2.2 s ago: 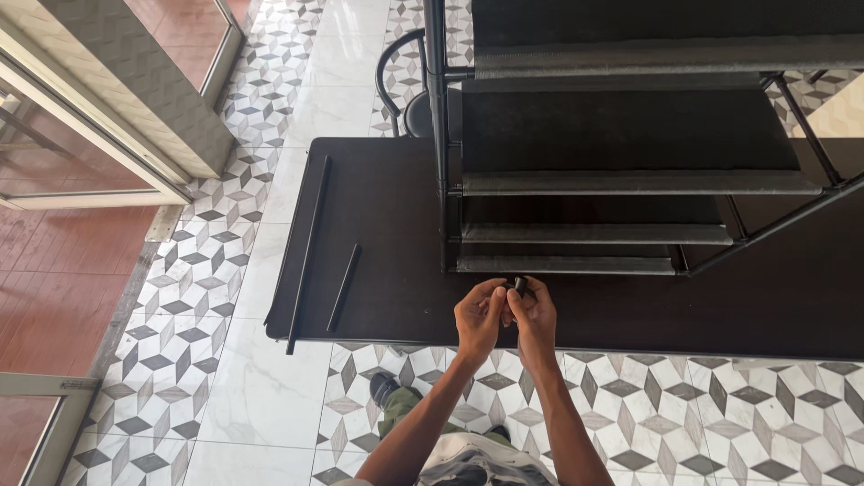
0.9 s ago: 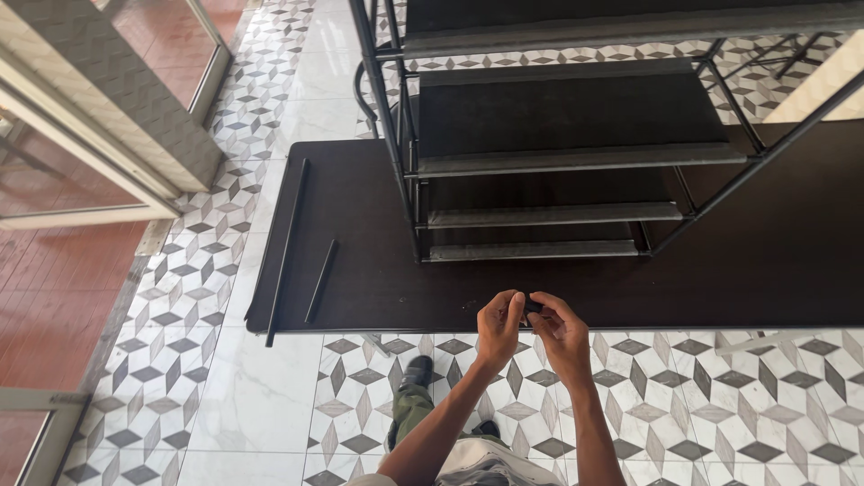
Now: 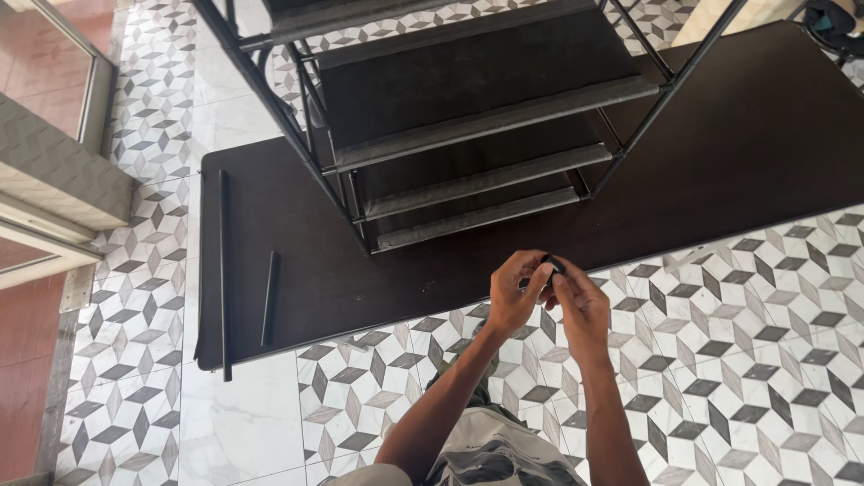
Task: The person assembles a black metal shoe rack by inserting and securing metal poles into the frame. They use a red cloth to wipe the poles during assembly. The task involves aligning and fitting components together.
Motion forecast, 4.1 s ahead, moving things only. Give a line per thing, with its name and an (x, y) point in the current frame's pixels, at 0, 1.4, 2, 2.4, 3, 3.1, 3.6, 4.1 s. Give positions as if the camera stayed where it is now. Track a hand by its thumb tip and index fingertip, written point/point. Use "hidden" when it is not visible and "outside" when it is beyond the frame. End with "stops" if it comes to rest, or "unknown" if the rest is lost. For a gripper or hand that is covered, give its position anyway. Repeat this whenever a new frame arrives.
black plastic corner connector: (551, 266) (682, 147) (732, 15) outside outside outside outside outside
left hand: (548, 266)/(547, 256) (683, 148)/(683, 129) (731, 10)/outside outside outside outside outside outside
right hand: (556, 277)/(551, 259) (685, 161)/(679, 142) (735, 33)/outside outside outside outside outside outside

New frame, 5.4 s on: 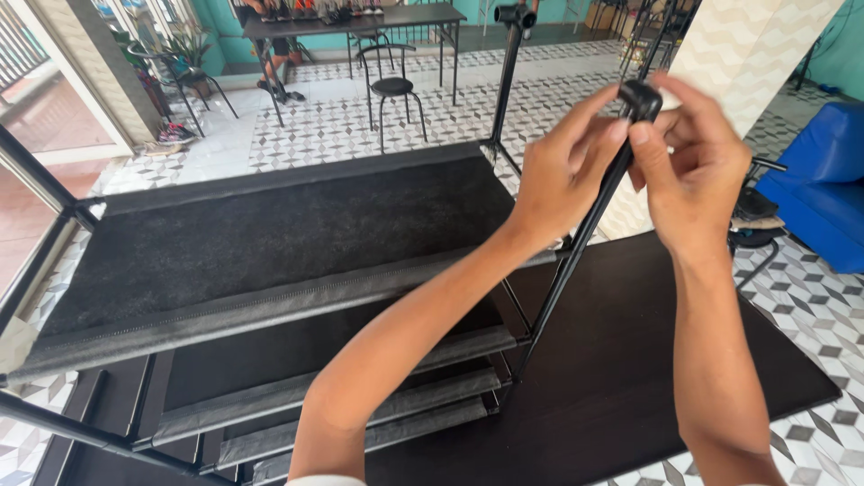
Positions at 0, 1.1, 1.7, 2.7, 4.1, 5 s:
black plastic corner connector: (640, 100) (588, 165) (585, 172) (580, 176) hidden hidden
red cloth: hidden hidden hidden hidden (410, 310) (489, 306)
left hand: (622, 132)/(616, 87) (597, 183)/(582, 159) (596, 192)/(583, 167) (592, 197)/(577, 171) (530, 430)/(508, 403) (550, 424)/(525, 394)
right hand: (633, 125)/(653, 81) (620, 151)/(571, 147) (615, 160)/(568, 152) (613, 161)/(561, 151) (509, 381)/(502, 376) (495, 327)/(496, 324)

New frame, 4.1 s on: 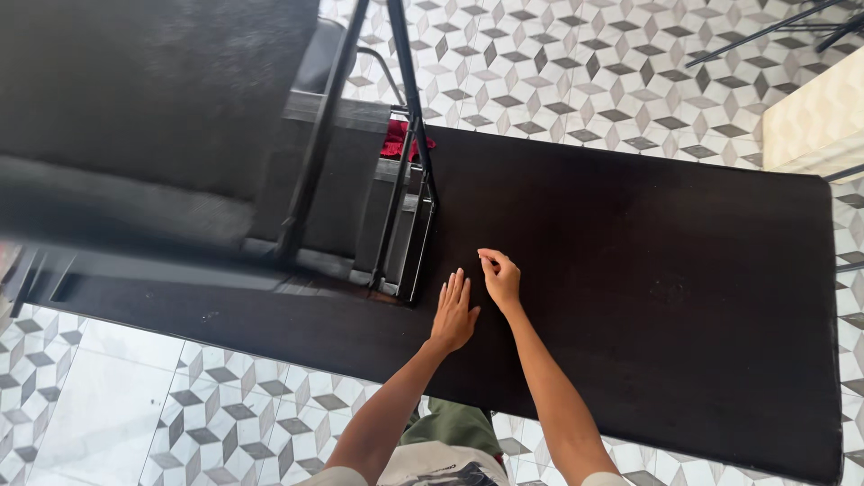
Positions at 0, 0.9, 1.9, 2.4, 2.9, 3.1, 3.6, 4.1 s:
red cloth: (404, 140) (491, 169) (418, 404) (348, 444) (282, 461) (246, 467) (181, 424) (78, 356)
left hand: (478, 309)/(469, 277) (500, 313)/(490, 276) (411, 387)/(427, 372) (349, 424)/(371, 424) (267, 447)/(285, 448) (235, 447)/(253, 446) (162, 418)/(175, 405) (85, 365)/(68, 341)
right hand: (484, 256)/(481, 248) (494, 195)/(498, 192) (479, 375)/(474, 352) (391, 420)/(389, 399) (333, 421)/(324, 413) (309, 415)/(302, 414) (248, 383)/(243, 373) (141, 338)/(136, 324)

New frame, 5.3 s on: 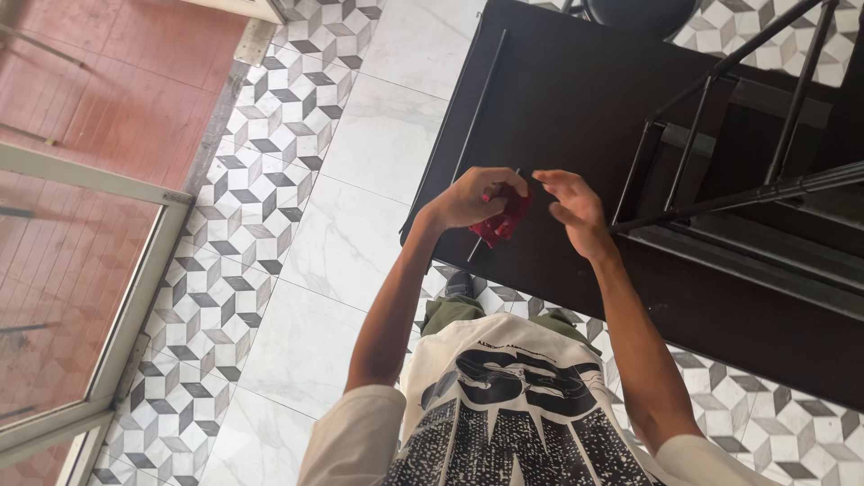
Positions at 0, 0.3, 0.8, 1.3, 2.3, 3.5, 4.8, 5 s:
red cloth: (501, 216) (505, 209) (550, 219) (564, 228) (561, 245) (606, 211) (722, 320) (708, 335)
short black metal pole: (479, 244) (479, 244) (479, 244) (479, 244) (479, 244) (554, 235) (646, 326) (708, 327)
left hand: (500, 205)/(521, 194) (503, 168)/(529, 149) (542, 222)/(531, 198) (550, 205)/(563, 195) (526, 231)/(513, 203) (531, 251)/(532, 238) (631, 334)/(615, 335) (664, 347)/(644, 350)
right hand: (549, 206)/(549, 179) (512, 207)/(507, 195) (562, 210)/(554, 209) (588, 226)/(578, 220) (585, 238)/(574, 230) (650, 213)/(609, 191) (784, 327)/(738, 302) (768, 339)/(716, 323)

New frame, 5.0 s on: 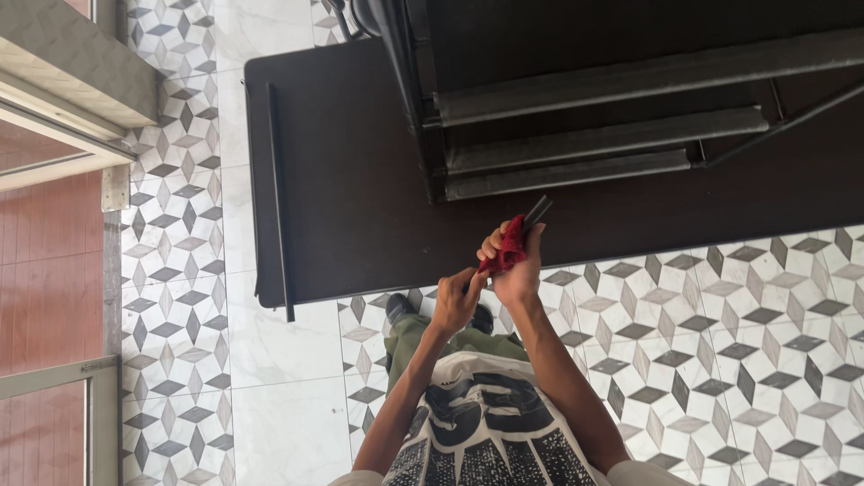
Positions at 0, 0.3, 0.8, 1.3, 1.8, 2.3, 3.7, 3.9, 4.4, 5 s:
red cloth: (508, 247) (564, 242) (625, 240) (665, 211) (736, 170) (731, 185) (693, 211) (704, 216) (737, 210) (706, 239)
short black metal pole: (509, 240) (526, 270) (613, 245) (660, 222) (693, 214) (700, 226) (672, 244) (682, 247) (706, 250) (716, 249)
left hand: (484, 274)/(481, 286) (510, 281)/(505, 290) (583, 263)/(572, 279) (632, 236)/(620, 250) (668, 229)/(657, 234) (665, 243)/(667, 255) (646, 261)/(645, 263) (651, 265)/(649, 272) (665, 270)/(663, 272) (687, 263)/(679, 261)
right hand: (548, 226)/(506, 235) (608, 221)/(563, 227) (673, 225)/(625, 227) (718, 196)/(672, 195) (741, 187)/(743, 166) (729, 203)/(722, 184) (673, 247)/(663, 231) (682, 237)/(679, 218) (752, 209)/(756, 193) (702, 265)/(702, 239)

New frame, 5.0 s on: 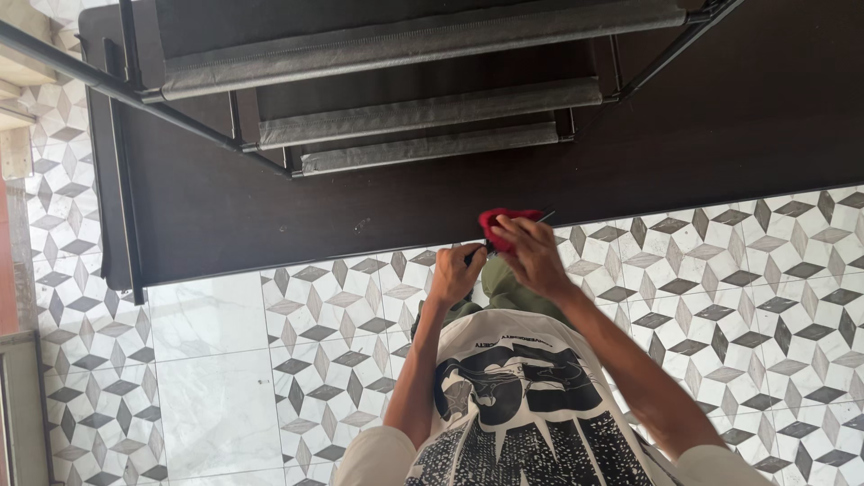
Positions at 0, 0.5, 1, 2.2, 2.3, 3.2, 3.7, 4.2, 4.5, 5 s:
red cloth: (502, 225) (532, 218) (544, 189) (489, 226) (507, 215) (536, 181) (550, 167) (495, 213) (542, 182) (554, 179)
short black metal pole: (509, 236) (506, 242) (511, 226) (498, 226) (499, 231) (499, 222) (493, 211) (497, 208) (510, 214) (526, 207)
left hand: (483, 251)/(483, 248) (482, 251)/(484, 248) (473, 246)/(484, 257) (468, 250)/(479, 267) (470, 249)/(477, 269) (464, 239)/(474, 243) (453, 245)/(466, 240) (474, 246)/(474, 245) (490, 234)/(487, 247) (511, 231)/(501, 240)
right hand: (498, 254)/(497, 226) (515, 233)/(514, 225) (535, 213)/(531, 188) (477, 256)/(468, 237) (486, 239)/(483, 230) (517, 189)/(517, 192) (572, 158)/(554, 147) (529, 181)/(495, 180) (576, 154)/(549, 156) (596, 147)/(559, 153)

